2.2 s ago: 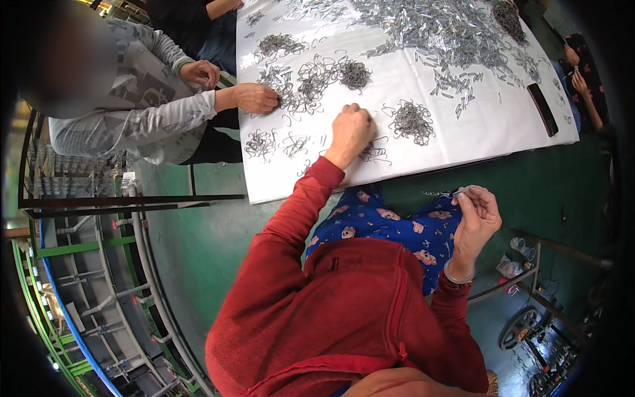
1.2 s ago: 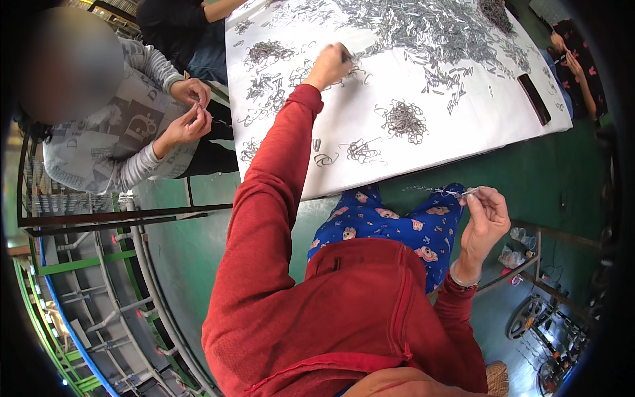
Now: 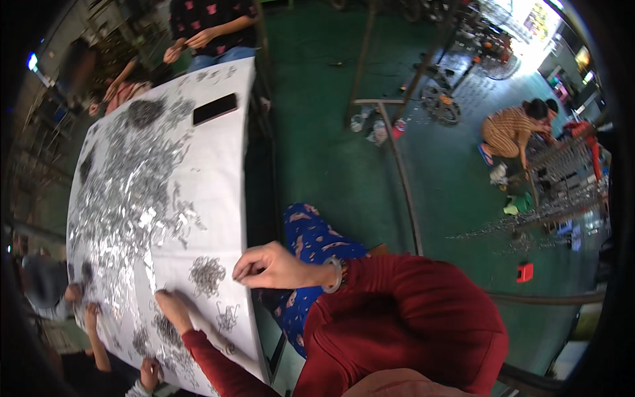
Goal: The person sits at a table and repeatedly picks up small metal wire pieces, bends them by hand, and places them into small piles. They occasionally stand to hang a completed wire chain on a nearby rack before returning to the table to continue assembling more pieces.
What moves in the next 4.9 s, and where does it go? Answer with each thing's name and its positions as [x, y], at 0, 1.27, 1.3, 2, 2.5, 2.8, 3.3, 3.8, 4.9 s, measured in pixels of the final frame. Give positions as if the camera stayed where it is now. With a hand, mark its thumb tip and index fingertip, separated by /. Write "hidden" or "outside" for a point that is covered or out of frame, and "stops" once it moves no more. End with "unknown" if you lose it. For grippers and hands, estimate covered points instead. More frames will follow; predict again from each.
linked chain of wire hooks and metal clips: hidden [254, 269] [254, 269] [235, 261] [244, 271] [253, 278] stops
left hand: [168, 292]/[165, 291] [253, 276]/[251, 274] [253, 277]/[252, 275] [242, 271]/[235, 269] [249, 275]/[229, 271] [169, 308]/[169, 306] [172, 307]/[171, 302] [166, 295]/[164, 291] [185, 282]/[185, 279]
right hand: [244, 282]/[235, 276] [213, 226]/[206, 221] [206, 226]/[200, 219] [237, 253]/[221, 250] [246, 256]/[234, 249] [254, 257]/[242, 250] [260, 256]/[247, 248] [262, 254]/[248, 247] [254, 250]/[242, 244]

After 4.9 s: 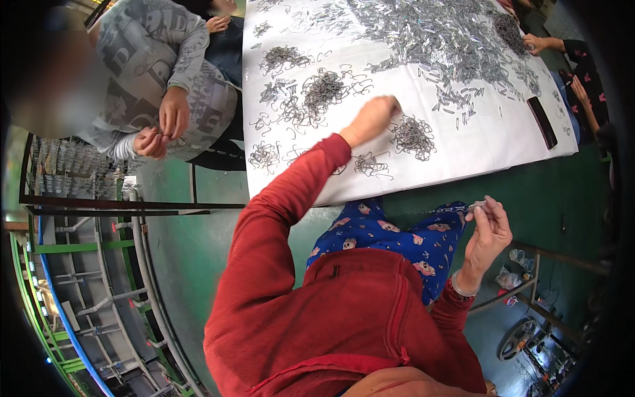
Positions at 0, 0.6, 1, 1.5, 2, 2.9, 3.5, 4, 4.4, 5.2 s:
linked chain of wire hooks and metal clips: [451, 208] [459, 209] [458, 208] [476, 202] [476, 198] [475, 191] [448, 195] [451, 209] [459, 215] [461, 218]
left hand: [394, 111]/[396, 109] [351, 85]/[350, 83] [459, 181]/[460, 177] [474, 202]/[475, 195] [466, 204]/[469, 199] [466, 193]/[468, 185] [437, 197]/[441, 178] [352, 92]/[349, 89] [343, 68]/[348, 58] [345, 83]/[343, 84]
right hand: [478, 208]/[485, 196] [480, 214]/[489, 202] [475, 208]/[483, 196] [470, 209]/[481, 198] [459, 123]/[460, 114] [486, 189]/[500, 172] [468, 199]/[475, 189] [475, 213]/[484, 204] [481, 218]/[489, 210] [487, 222]/[496, 212]

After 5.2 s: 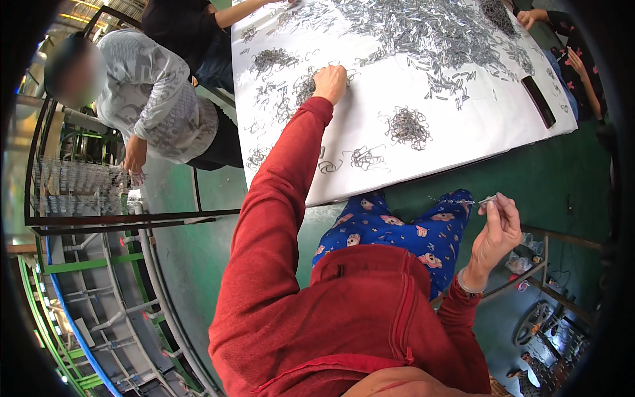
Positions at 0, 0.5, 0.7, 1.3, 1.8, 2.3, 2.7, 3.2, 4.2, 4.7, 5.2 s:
linked chain of wire hooks and metal clips: [462, 201] [459, 205] [453, 204] [454, 195] [452, 198] [475, 192] [469, 185] [463, 183] [446, 174] [444, 188] [448, 193]
left hand: [337, 79]/[336, 81] [354, 99]/[359, 99] [363, 142]/[364, 137] [327, 85]/[327, 81] [457, 170]/[457, 166] [472, 193]/[475, 187] [462, 184]/[465, 181] [453, 184]/[457, 179] [406, 116]/[405, 97] [352, 76]/[352, 75] [369, 75]/[372, 74]
right hand: [489, 204]/[497, 193] [489, 203]/[497, 192] [484, 204]/[492, 193] [482, 196]/[488, 186] [473, 194]/[480, 181] [470, 199]/[478, 190] [483, 146]/[484, 135] [464, 104]/[461, 97] [471, 174]/[478, 161] [476, 186]/[480, 174] [477, 194]/[481, 180]

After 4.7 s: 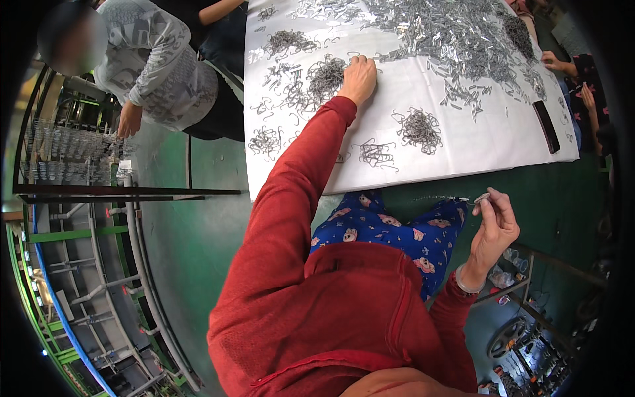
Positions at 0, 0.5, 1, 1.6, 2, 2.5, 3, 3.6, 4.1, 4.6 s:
linked chain of wire hooks and metal clips: [451, 198] [455, 204] [473, 200] [473, 196] [473, 194] [480, 183] [459, 182] [465, 196] [485, 190] [489, 179]
left hand: [368, 70]/[368, 68] [387, 72]/[390, 71] [475, 197]/[478, 190] [466, 195]/[469, 192] [465, 194]/[467, 188] [473, 186]/[475, 179] [410, 97]/[406, 90] [434, 99]/[432, 99] [488, 183]/[489, 175] [484, 173]/[486, 172]
right hand: [483, 202]/[488, 191] [482, 209]/[488, 196] [475, 202]/[482, 191] [484, 132]/[486, 124] [476, 121]/[476, 110] [491, 178]/[500, 158] [490, 182]/[496, 174] [493, 191]/[501, 180] [490, 190]/[498, 179] [495, 188]/[503, 176]

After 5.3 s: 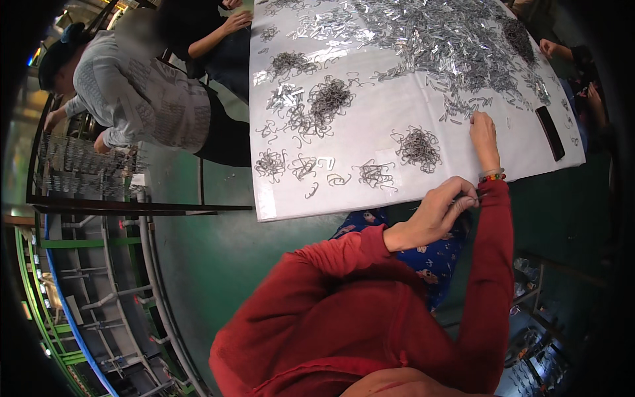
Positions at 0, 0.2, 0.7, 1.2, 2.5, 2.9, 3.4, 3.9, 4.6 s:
linked chain of wire hooks and metal clips: [476, 200] [477, 191] [488, 187] [466, 211] [452, 215] [446, 199] [456, 194] [449, 182] [537, 188]
left hand: [469, 199]/[471, 196] [467, 194]/[467, 190] [466, 191]/[466, 184] [365, 73]/[361, 71] [397, 123]/[393, 119] [344, 113]/[344, 110] [438, 149]/[436, 148] [502, 197]/[504, 192] [537, 224]/[536, 222]
right hand: [477, 121]/[476, 120] [478, 137]/[477, 130] [491, 186]/[496, 178] [482, 203]/[488, 197] [485, 227]/[491, 222] [482, 216]/[487, 214] [483, 208]/[485, 203] [499, 210]/[502, 199] unknown

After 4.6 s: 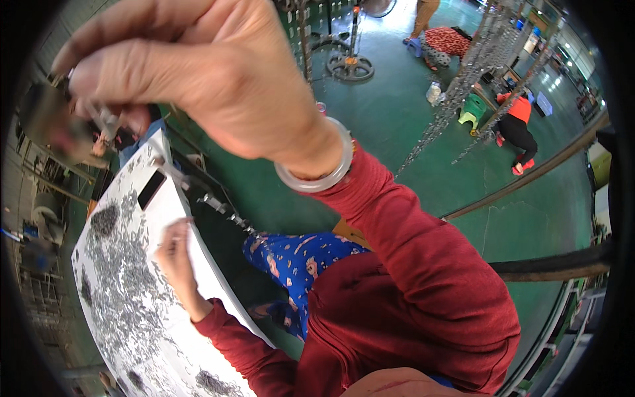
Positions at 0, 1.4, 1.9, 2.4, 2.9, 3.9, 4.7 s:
linked chain of wire hooks and metal clips: [189, 185] [506, 77] [502, 65] [469, 130] hidden hidden hidden
left hand: [186, 230]/[188, 224] [228, 243]/[228, 241] [227, 245]/[227, 242] [224, 245]/[224, 242] [232, 245]/[232, 240] [210, 367]/[199, 379] [197, 384]/[190, 382]

